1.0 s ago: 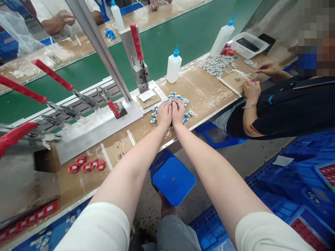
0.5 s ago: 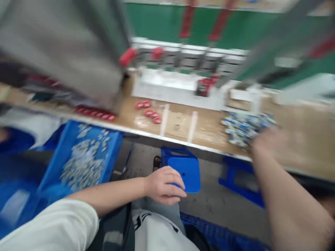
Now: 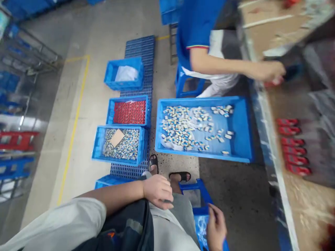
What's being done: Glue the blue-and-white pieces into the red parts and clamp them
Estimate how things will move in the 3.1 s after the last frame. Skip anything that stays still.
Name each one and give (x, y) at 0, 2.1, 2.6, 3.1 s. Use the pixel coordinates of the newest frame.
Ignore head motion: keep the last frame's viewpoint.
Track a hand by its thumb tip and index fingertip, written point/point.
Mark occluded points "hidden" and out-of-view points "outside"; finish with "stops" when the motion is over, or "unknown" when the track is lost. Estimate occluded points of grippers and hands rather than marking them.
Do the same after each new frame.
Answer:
blue crate of red parts: (129, 112) (129, 109) (128, 109) (155, 125)
left hand: (172, 210)/(169, 203) (111, 118)/(109, 121) unknown
right hand: (212, 210)/(209, 205) (154, 109)/(154, 107) (153, 108)/(154, 106) (184, 165)/(187, 162)

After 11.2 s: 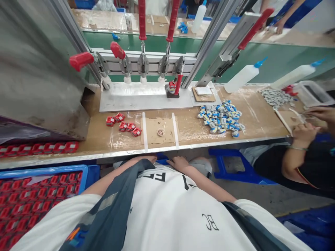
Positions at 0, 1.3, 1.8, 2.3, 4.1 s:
glue bottle with blue nozzle: (242, 78) (240, 77) (272, 82) (190, 133) (184, 130)
left hand: (156, 161)/(156, 163) (134, 134)/(137, 124) (136, 134)/(137, 126) (137, 136)/(139, 127) (138, 136)/(138, 126)
right hand: (166, 163)/(170, 165) (233, 78)/(245, 76) (237, 80)/(245, 78) (186, 140)/(189, 126) (190, 133)/(187, 125)

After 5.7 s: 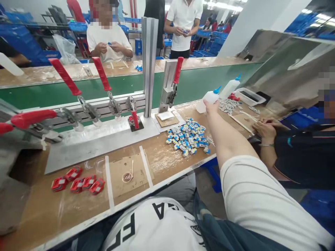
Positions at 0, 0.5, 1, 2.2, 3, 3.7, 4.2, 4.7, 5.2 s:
glue bottle with blue nozzle: (208, 101) (195, 99) stops
row of red parts: hidden hidden (15, 247) (74, 194) (44, 199) stops
red-handled toggle clamp: (135, 119) (135, 119) (135, 119) (135, 119) (135, 119) (131, 115) (124, 130) stops
red plastic part: hidden hidden hidden hidden hidden hidden (91, 180) (105, 175) (126, 157)

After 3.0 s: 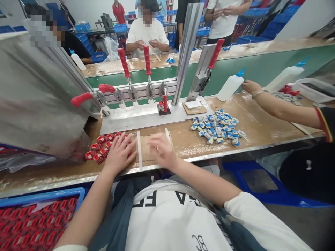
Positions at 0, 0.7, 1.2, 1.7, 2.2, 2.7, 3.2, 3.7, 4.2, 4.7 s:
red-handled toggle clamp: (165, 102) (169, 94) (165, 102) stops
red plastic part: hidden hidden (128, 142) (138, 140) (153, 133) stops
thin glue stick: hidden hidden hidden (154, 143) (156, 140) (157, 128) (156, 129) (158, 130) (158, 131) (158, 133)
left hand: (133, 151)/(135, 141) (166, 112)/(167, 106) (137, 139)/(134, 138) (140, 143)/(140, 136) (156, 136)/(156, 130) stops
right hand: (151, 145)/(144, 142) (171, 95)/(174, 98) (164, 125)/(168, 131) (154, 143)/(163, 147) (153, 143)/(165, 147) (159, 122)/(167, 132) (157, 124)/(165, 133) (159, 124)/(167, 133) (159, 125)/(168, 133) (156, 129)/(166, 138)

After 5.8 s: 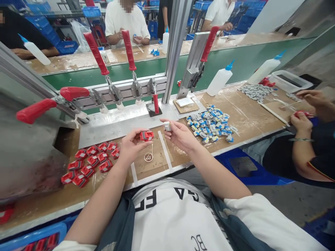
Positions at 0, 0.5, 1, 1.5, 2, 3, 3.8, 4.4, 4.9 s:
red plastic part: (147, 136) (152, 133) (153, 120) (152, 116) (151, 111) (152, 104) stops
blue-and-white piece: (167, 126) (159, 129) (156, 119) hidden hidden hidden hidden hidden hidden
red plastic part: hidden hidden hidden hidden hidden hidden hidden (116, 150) (141, 136)
left hand: (154, 142)/(148, 130) (159, 141)/(152, 130) (157, 125)/(154, 115) (157, 119)/(153, 112) (155, 113)/(151, 109) (157, 107)/(153, 101) (157, 107)/(154, 102) (121, 152)/(113, 148) (141, 142)/(139, 138)
right hand: (169, 124)/(159, 122) (159, 134)/(155, 128) (156, 122)/(153, 118) (157, 124)/(154, 118) (160, 96)/(159, 93) (159, 101)/(156, 100) (159, 106)/(152, 106) (154, 112)/(153, 111) (149, 154)/(158, 154)

